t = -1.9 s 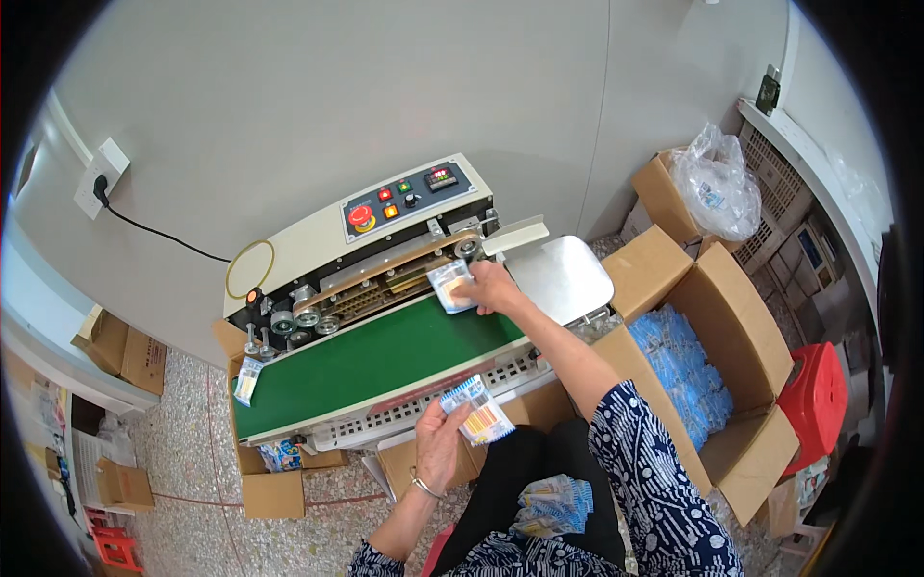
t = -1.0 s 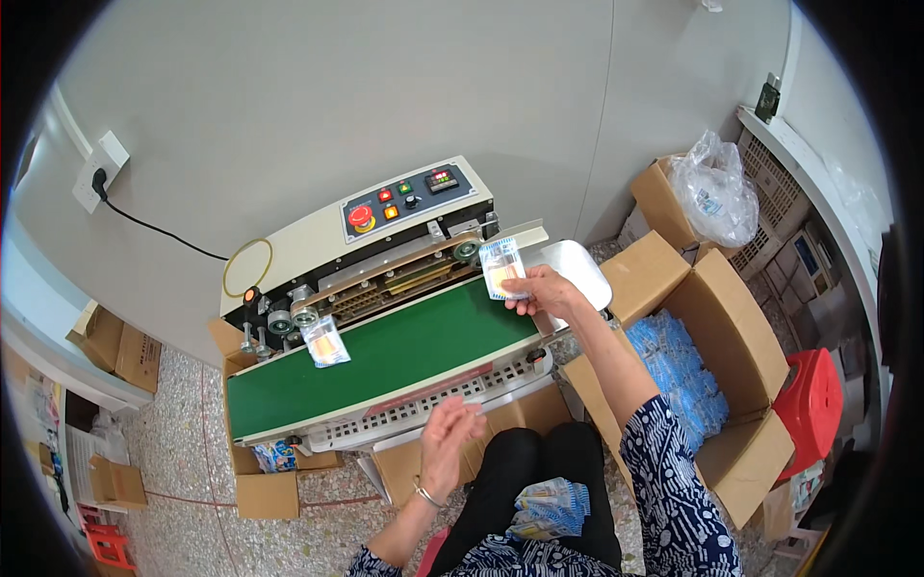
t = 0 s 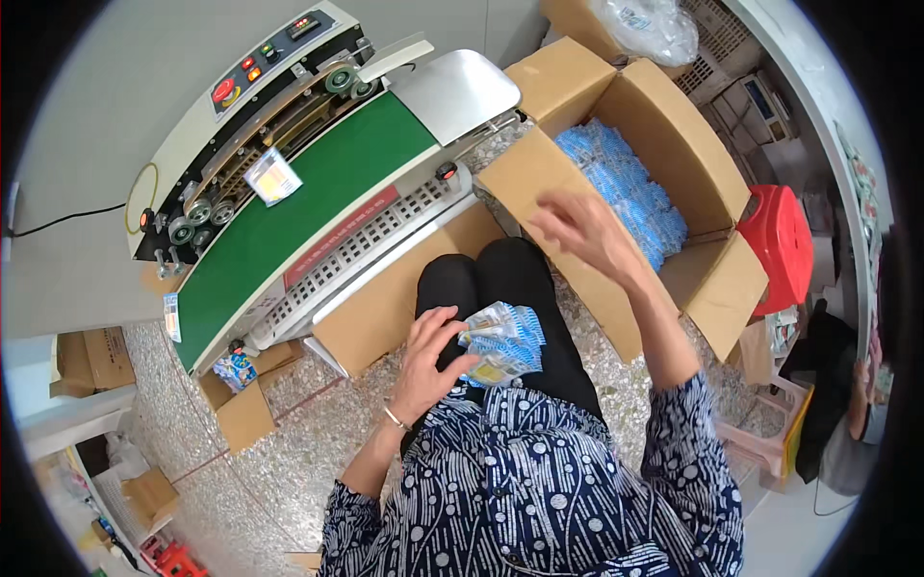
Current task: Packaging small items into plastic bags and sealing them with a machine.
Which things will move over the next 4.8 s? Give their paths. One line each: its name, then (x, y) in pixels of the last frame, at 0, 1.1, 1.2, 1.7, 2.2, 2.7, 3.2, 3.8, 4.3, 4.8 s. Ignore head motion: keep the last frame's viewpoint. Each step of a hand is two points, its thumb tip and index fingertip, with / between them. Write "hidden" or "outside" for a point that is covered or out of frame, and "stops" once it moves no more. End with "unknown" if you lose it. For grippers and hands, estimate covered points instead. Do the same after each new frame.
small blue-edged plastic packet: hidden hidden (512, 371) (510, 329) (493, 302) (483, 249) (452, 96) (377, 90) (309, 142) (309, 142)
small blue-edged plastic packet: hidden hidden (473, 344) (483, 283) (461, 295) (393, 242) (418, 262) (410, 268) (375, 233) (394, 113)
left hand: (474, 359)/(464, 326) (488, 378)/(487, 366) (480, 352)/(475, 334) (497, 325)/(479, 280) (471, 307)/(466, 277) (396, 243)/(394, 222) (405, 267)/(399, 247) (399, 274)/(400, 258) (358, 238)/(364, 223) (364, 208)/(374, 195)
right hand: (540, 216)/(547, 212) (565, 346)/(558, 336) (553, 349)/(537, 336) (516, 334)/(498, 334) (506, 300)/(488, 288) (487, 271)/(478, 270) (449, 115)/(449, 122) (381, 106)/(385, 111) (374, 144)/(389, 140) (404, 130)/(398, 131)

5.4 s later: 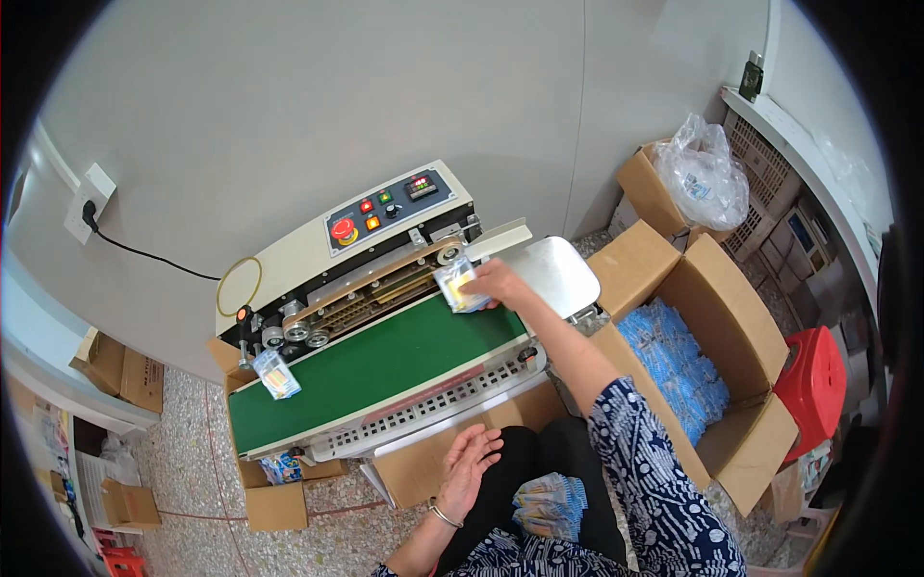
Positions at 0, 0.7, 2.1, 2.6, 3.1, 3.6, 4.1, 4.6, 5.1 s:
small blue-edged plastic packet: (461, 284) (366, 341) (366, 341) hidden hidden hidden hidden hidden hidden
small blue-edged plastic packet: hidden hidden (561, 459) (570, 353) (496, 262) (438, 291) (366, 330) stops
small blue-edged plastic packet: hidden hidden hidden (505, 414) (477, 430) (480, 386) (482, 354) (497, 330) (503, 264)
left hand: (479, 439)/(484, 428) (537, 526)/(540, 495) (545, 468)/(529, 431) (500, 420)/(488, 395) (474, 433)/(463, 412) (477, 392)/(468, 368) (479, 357)/(470, 336) (479, 349)/(468, 326) (447, 367)/(434, 346)
right hand: (463, 290)/(467, 290) (633, 466)/(632, 463) (568, 463)/(561, 449) (570, 356)/(565, 360) (499, 266)/(499, 270) (461, 288)/(471, 292) (494, 360)/(504, 353) (510, 330)/(504, 333) (511, 262)/(507, 269)

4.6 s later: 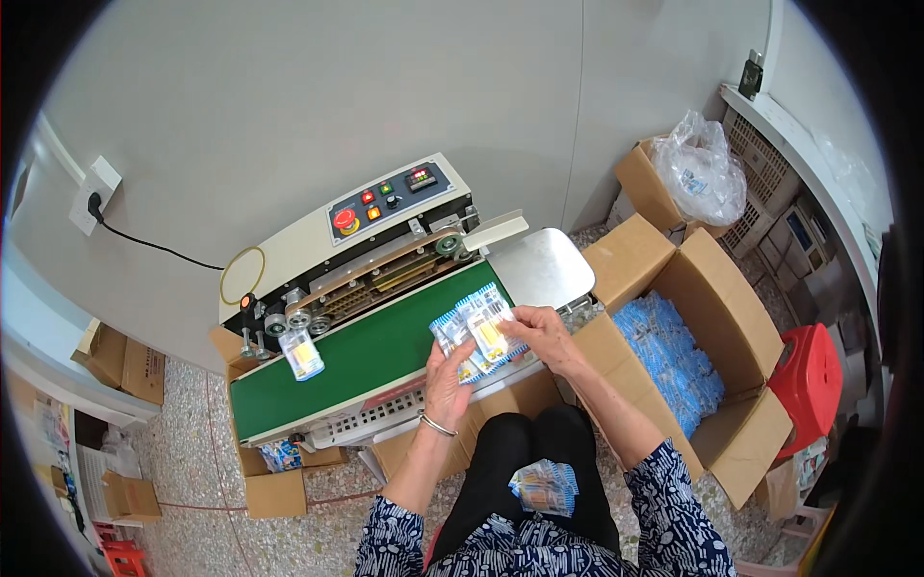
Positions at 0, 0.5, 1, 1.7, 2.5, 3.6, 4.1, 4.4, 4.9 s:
small blue-edged plastic packet: (489, 323) (496, 260) (447, 279) (346, 327) (346, 327) hidden hidden hidden hidden
small blue-edged plastic packet: (461, 345) (448, 353) (454, 364) (467, 318) (472, 263) (276, 370) stops
small blue-edged plastic packet: hidden (428, 364) (437, 373) (433, 349) (436, 380) (440, 336) (488, 253) (466, 264) (399, 298)
left hand: (472, 342)/(462, 320) (442, 359)/(429, 339) (449, 371)/(438, 351) (447, 343)/(434, 326) (441, 377)/(440, 362) (436, 330)/(442, 317) (483, 399)/(484, 386) (507, 433)/(506, 417) (504, 452)/(503, 435)
right hand: (503, 323)/(497, 326) (505, 258)/(501, 264) (459, 271)/(459, 278) (479, 327)/(477, 331) (482, 271)/(486, 275) (452, 343)/(455, 349) (487, 261)/(490, 262) (466, 272)/(470, 270) (500, 301)/(506, 301)

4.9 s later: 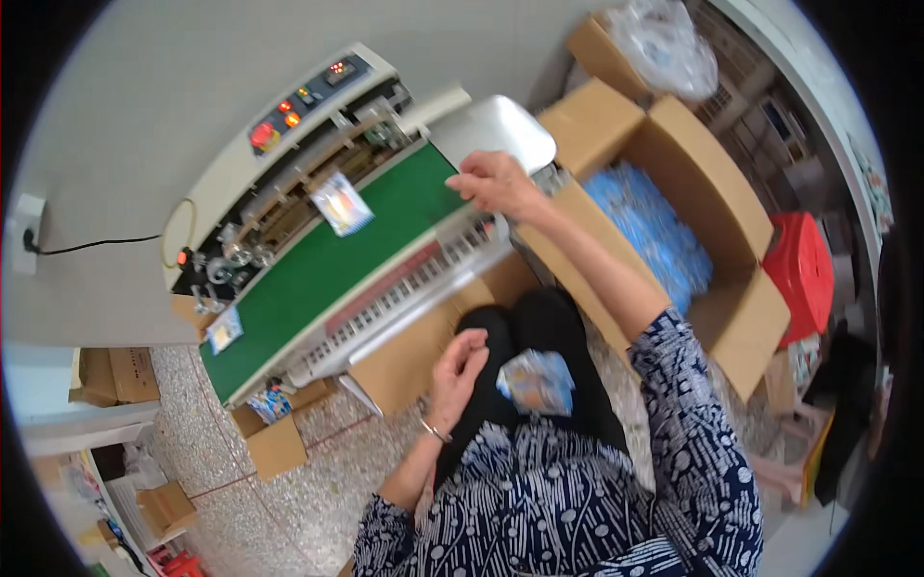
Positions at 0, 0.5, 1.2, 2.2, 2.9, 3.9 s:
small blue-edged plastic packet: hidden hidden (543, 378) (540, 324) (542, 295) (433, 147)
small blue-edged plastic packet: hidden hidden hidden hidden (500, 310) (466, 322)
stack of blue-edged plastic packets: (536, 382) (547, 408) (544, 380) (494, 337) (482, 322) (449, 333)
left hand: (487, 353)/(483, 333) (536, 401)/(532, 373) (544, 387)/(540, 362) (512, 332)/(511, 312) (493, 311)/(488, 295) (457, 324)/(457, 313)
right hand: (454, 184)/(462, 184) (598, 352)/(594, 354) (578, 384)/(571, 371) (544, 338)/(534, 325) (543, 302)/(531, 299) (431, 151)/(436, 146)

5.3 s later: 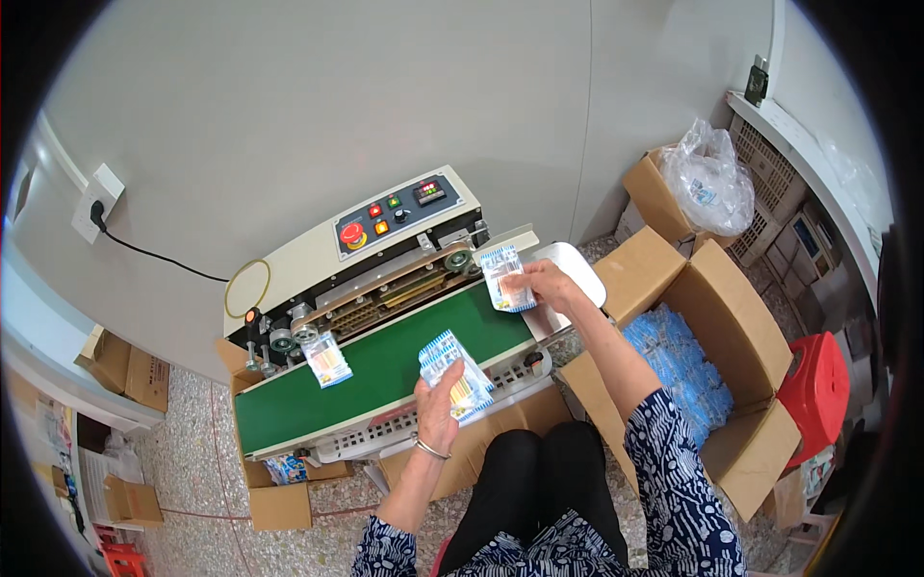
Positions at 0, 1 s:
small blue-edged plastic packet: (507, 278) (376, 336)
stack of blue-edged plastic packets: (456, 375) (472, 358)
left hand: (458, 364)/(454, 357) (475, 351)/(471, 338)
right hand: (504, 281)/(502, 284) (491, 350)/(501, 359)

